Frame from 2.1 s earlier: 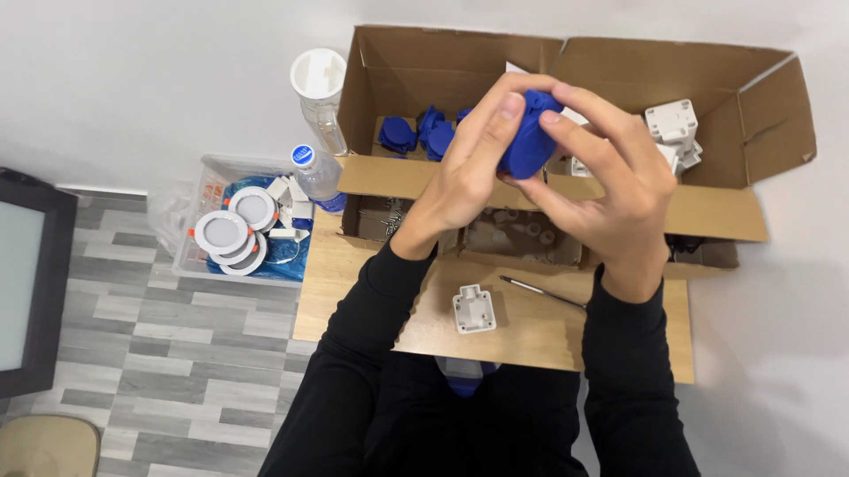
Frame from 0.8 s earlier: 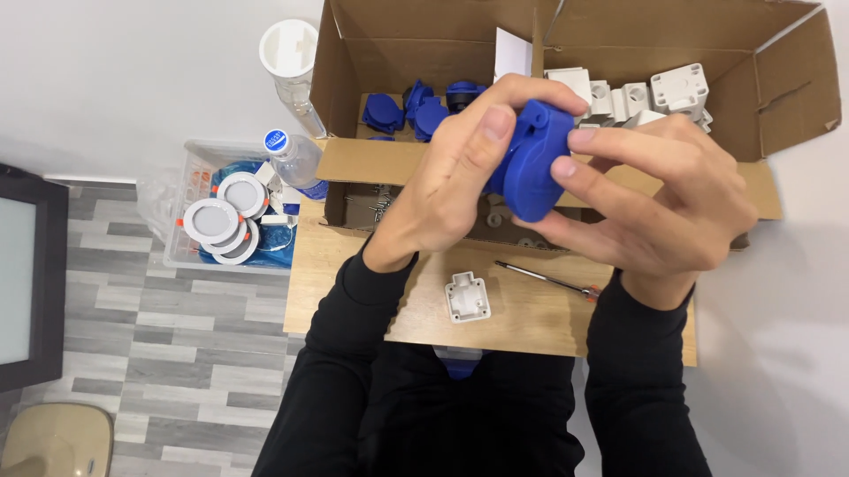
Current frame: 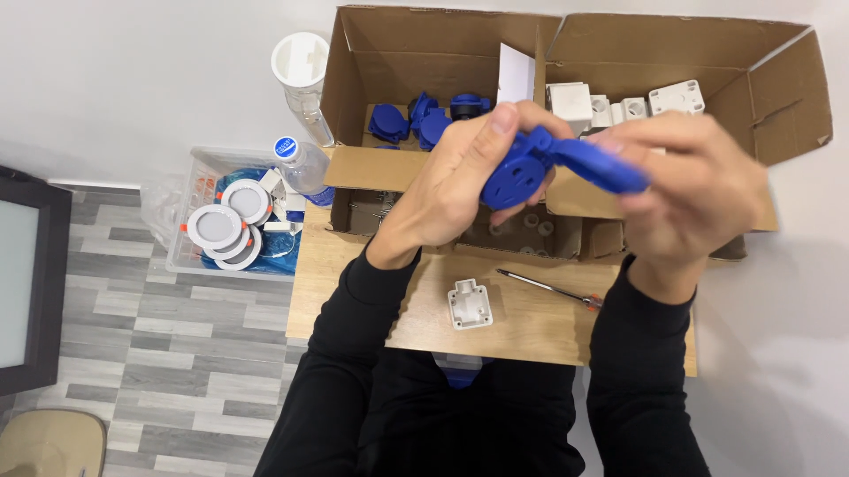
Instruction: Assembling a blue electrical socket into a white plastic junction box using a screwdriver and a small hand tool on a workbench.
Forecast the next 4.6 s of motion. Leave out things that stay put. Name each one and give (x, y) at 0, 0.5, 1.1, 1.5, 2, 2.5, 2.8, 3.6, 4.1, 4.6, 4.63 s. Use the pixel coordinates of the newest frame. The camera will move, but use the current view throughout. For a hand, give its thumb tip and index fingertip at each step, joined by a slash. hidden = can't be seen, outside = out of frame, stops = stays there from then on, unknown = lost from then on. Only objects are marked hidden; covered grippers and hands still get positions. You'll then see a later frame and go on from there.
blue electrical socket with hinged lid: (527, 170) (538, 172) (524, 149) (545, 168) (556, 159) (560, 142) (560, 132) (558, 145) (550, 158) (464, 82) (455, 75)
left hand: (513, 117)/(570, 152) (521, 144)/(584, 130) (550, 188)/(558, 94) (575, 199)/(554, 118) (550, 205)/(541, 107) (546, 183)/(542, 106) (560, 203)/(532, 79) (528, 162)/(557, 135) (559, 202)/(555, 110) (485, 108)/(462, 7) (481, 102)/(458, 7)
right hand: (636, 201)/(604, 146) (523, 214)/(555, 181) (593, 202)/(617, 126) (605, 191)/(596, 119) (607, 173)/(605, 149) (609, 158)/(614, 96) (597, 162)/(622, 114) (602, 144)/(620, 96) (605, 168)/(619, 157) (534, 160)/(541, 126) (524, 172)/(529, 139)

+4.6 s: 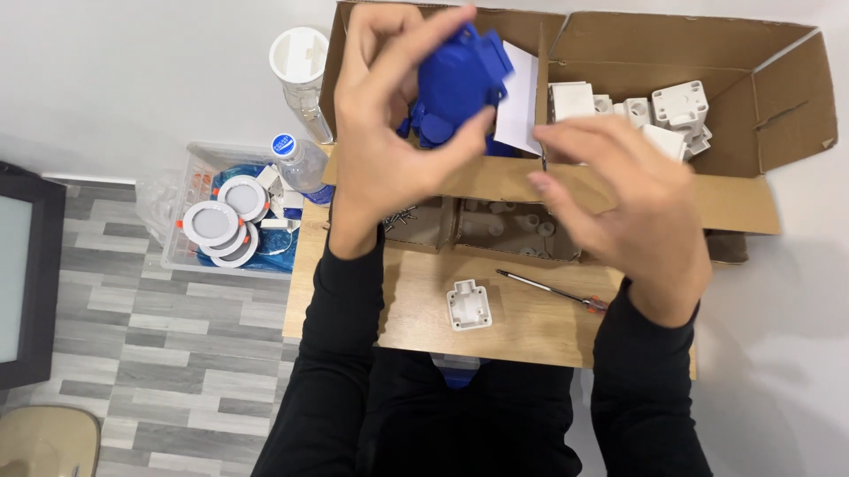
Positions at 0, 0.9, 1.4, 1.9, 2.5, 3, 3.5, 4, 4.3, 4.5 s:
blue electrical socket with hinged lid: (460, 77) (418, 112) (403, 124) stops
white plastic junction box: (468, 306) (520, 242) (551, 205) (591, 212) (571, 178) (569, 177) (570, 182) (512, 288) (456, 324) (473, 330)
orange screwdriver handle: (597, 305) (597, 305) (597, 305) (597, 305) (597, 305) (597, 305) (597, 305) (597, 305) (597, 305) (674, 357)
left hand: (486, 104)/(465, 6) (425, 56)/(404, 17) (527, 232)/(538, 115) (573, 248)/(599, 136) (537, 230)/(552, 106) (541, 229)/(548, 94) (542, 236)/(552, 100) (509, 351)/(528, 242) (476, 356)/(456, 304) (489, 355)/(472, 312)
right hand: (528, 176)/(534, 143) (468, 304)/(442, 288) (520, 242)/(576, 169) (530, 250)/(649, 181) (545, 240)/(664, 161) (568, 241)/(649, 169) (575, 245)/(651, 171) (566, 298)/(594, 254) (570, 312)/(575, 296) (562, 300)/(570, 286)

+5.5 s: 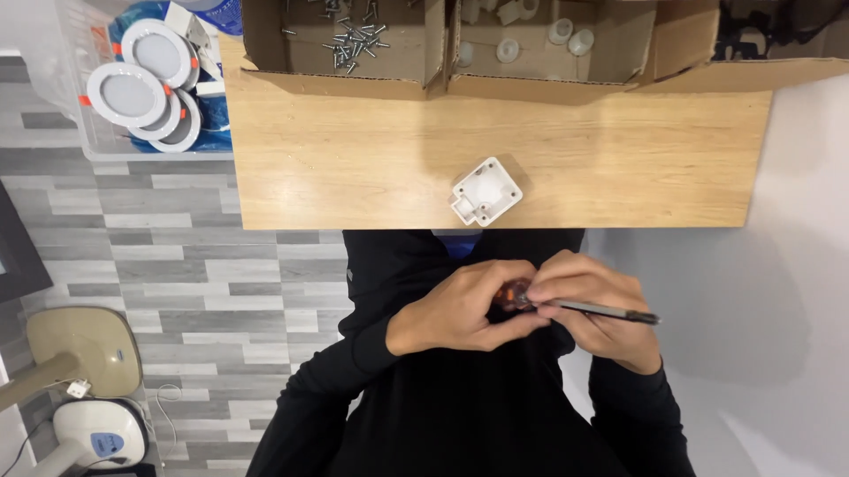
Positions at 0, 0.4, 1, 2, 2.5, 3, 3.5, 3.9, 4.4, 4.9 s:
white plastic junction box: (487, 192) (487, 192) (487, 192) (497, 206) (502, 205) stops
metal screwdriver shaft: (594, 309) (579, 259) (657, 182) (548, 208) (507, 209) (499, 210) (505, 217) (503, 218) (511, 220) (521, 226)
orange screwdriver handle: (513, 295) (476, 265) (401, 125) (439, 161) (440, 166) (443, 165) (446, 164) (446, 167) (455, 169) (464, 173)
left hand: (544, 324)/(534, 277) (522, 309)/(520, 278) (463, 230)/(465, 150) (508, 240)/(473, 178) (505, 233)/(477, 180) (509, 236)/(483, 182) (512, 229)/(486, 176) stops
right hand: (539, 306)/(532, 298) (553, 298)/(542, 288) (698, 219)/(679, 215) (544, 250)/(542, 238) (510, 251)/(506, 238) (503, 243)/(499, 237) (499, 252)/(495, 240) stops

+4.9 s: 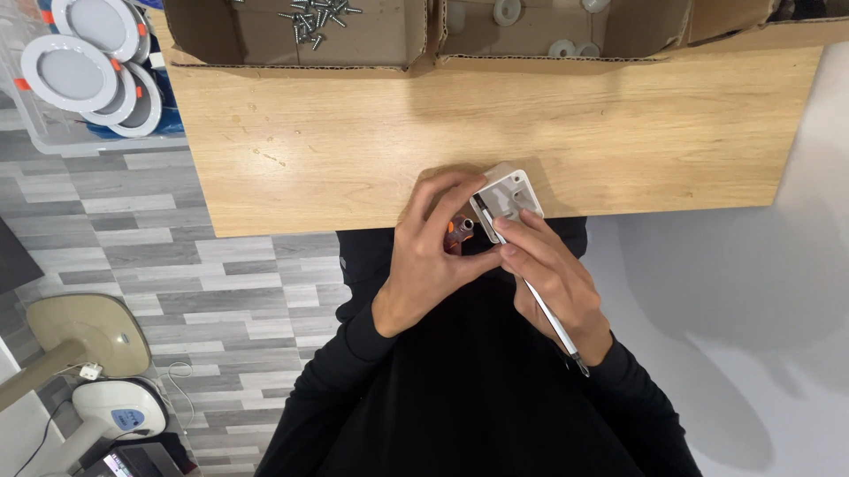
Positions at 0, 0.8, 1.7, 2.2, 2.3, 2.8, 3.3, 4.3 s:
metal screwdriver shaft: (532, 286) (574, 273) (567, 275) (559, 274) stops
left hand: (516, 231)/(490, 175) (508, 226)/(485, 174) stops
right hand: (497, 257)/(497, 246) (541, 239)/(545, 231) (537, 245)/(543, 236) (530, 239)/(533, 232) (537, 247)/(540, 240) (536, 239)/(539, 232) (536, 243)/(541, 233) (536, 246)/(541, 237)

